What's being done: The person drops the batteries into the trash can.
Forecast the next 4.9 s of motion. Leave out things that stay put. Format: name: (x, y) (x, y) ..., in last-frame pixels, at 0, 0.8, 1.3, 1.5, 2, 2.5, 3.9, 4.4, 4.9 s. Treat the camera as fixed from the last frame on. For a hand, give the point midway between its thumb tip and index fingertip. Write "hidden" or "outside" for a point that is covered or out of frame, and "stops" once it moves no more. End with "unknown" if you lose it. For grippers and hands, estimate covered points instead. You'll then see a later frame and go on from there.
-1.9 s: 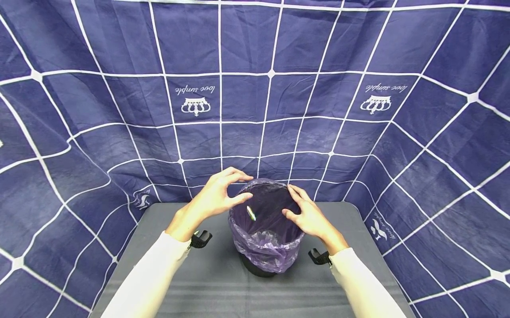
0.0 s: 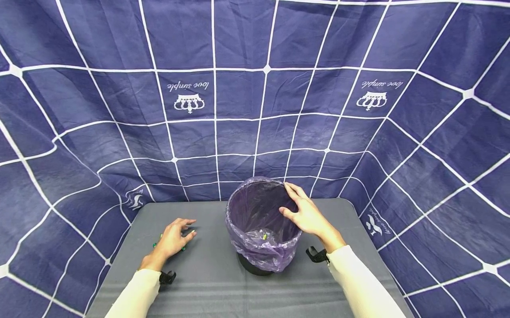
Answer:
green and gold battery: (192, 237) (194, 238) (195, 238) (195, 236) (193, 232) (197, 220) (238, 192) (244, 192) (260, 235)
left hand: (190, 230) (192, 241) (192, 242) (192, 241) (190, 236) (194, 223) (237, 195) stops

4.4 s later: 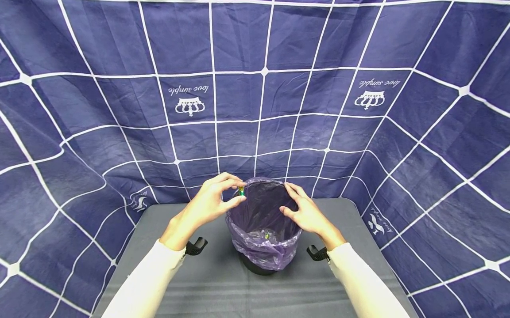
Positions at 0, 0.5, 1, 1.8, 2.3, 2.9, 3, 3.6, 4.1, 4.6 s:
green and gold battery: (242, 191) (261, 233) stops
left hand: (242, 194) (239, 196) (225, 201) (199, 213) (181, 226) (177, 244) stops

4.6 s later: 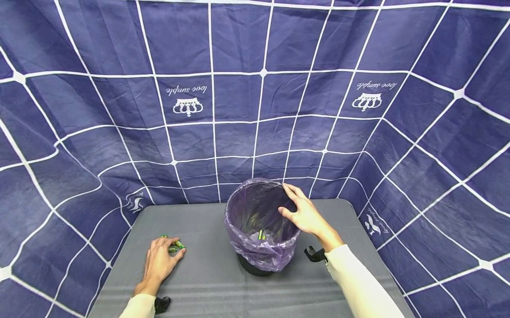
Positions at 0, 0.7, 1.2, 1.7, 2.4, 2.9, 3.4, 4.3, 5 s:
green and gold battery: (180, 245) (188, 233) (198, 220) (212, 207) (223, 192) (239, 186) (245, 185) hidden hidden
left hand: (175, 249) (182, 235) (192, 223) (205, 209) (219, 194) (237, 187) (243, 185) (237, 188) (214, 196)

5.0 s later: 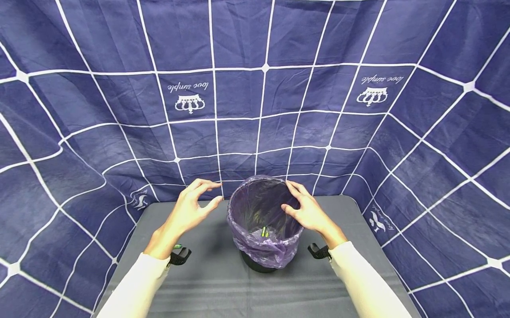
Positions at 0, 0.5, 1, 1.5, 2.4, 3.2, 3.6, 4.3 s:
left hand: (216, 194) (199, 201) (181, 215) (166, 236) (158, 251) (157, 251) (156, 252) (158, 242)

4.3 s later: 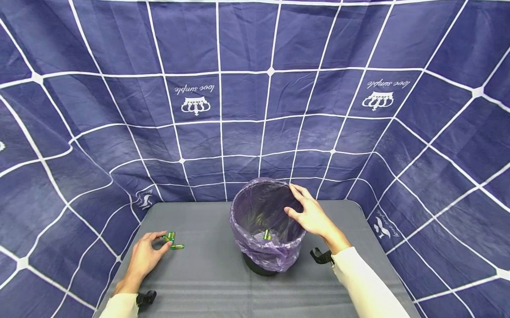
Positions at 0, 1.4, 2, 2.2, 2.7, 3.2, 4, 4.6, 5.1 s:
green and gold battery: (167, 238) (203, 207) (225, 195) (234, 193) (250, 189) hidden hidden hidden hidden
left hand: (162, 241) (201, 210) (223, 198) (232, 196) (250, 191) (244, 194) (211, 200) (183, 215) (168, 233)

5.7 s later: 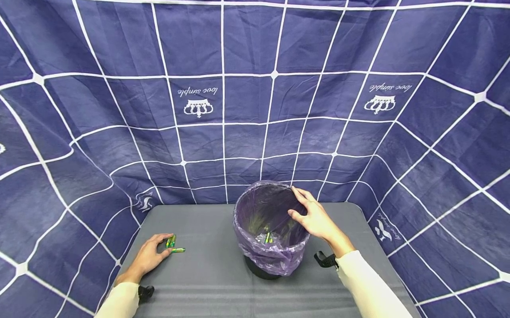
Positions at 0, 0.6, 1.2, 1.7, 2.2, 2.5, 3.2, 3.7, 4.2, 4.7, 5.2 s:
green and gold battery: (168, 242) (169, 243) (170, 244) (171, 243) (167, 241) (168, 234) (180, 218) (195, 203) (212, 191) (241, 184) (257, 183)
left hand: (166, 246) (163, 248) (164, 248) (164, 247) (161, 244) (161, 238) (174, 220) (190, 205) (208, 193) (238, 186) (255, 187)

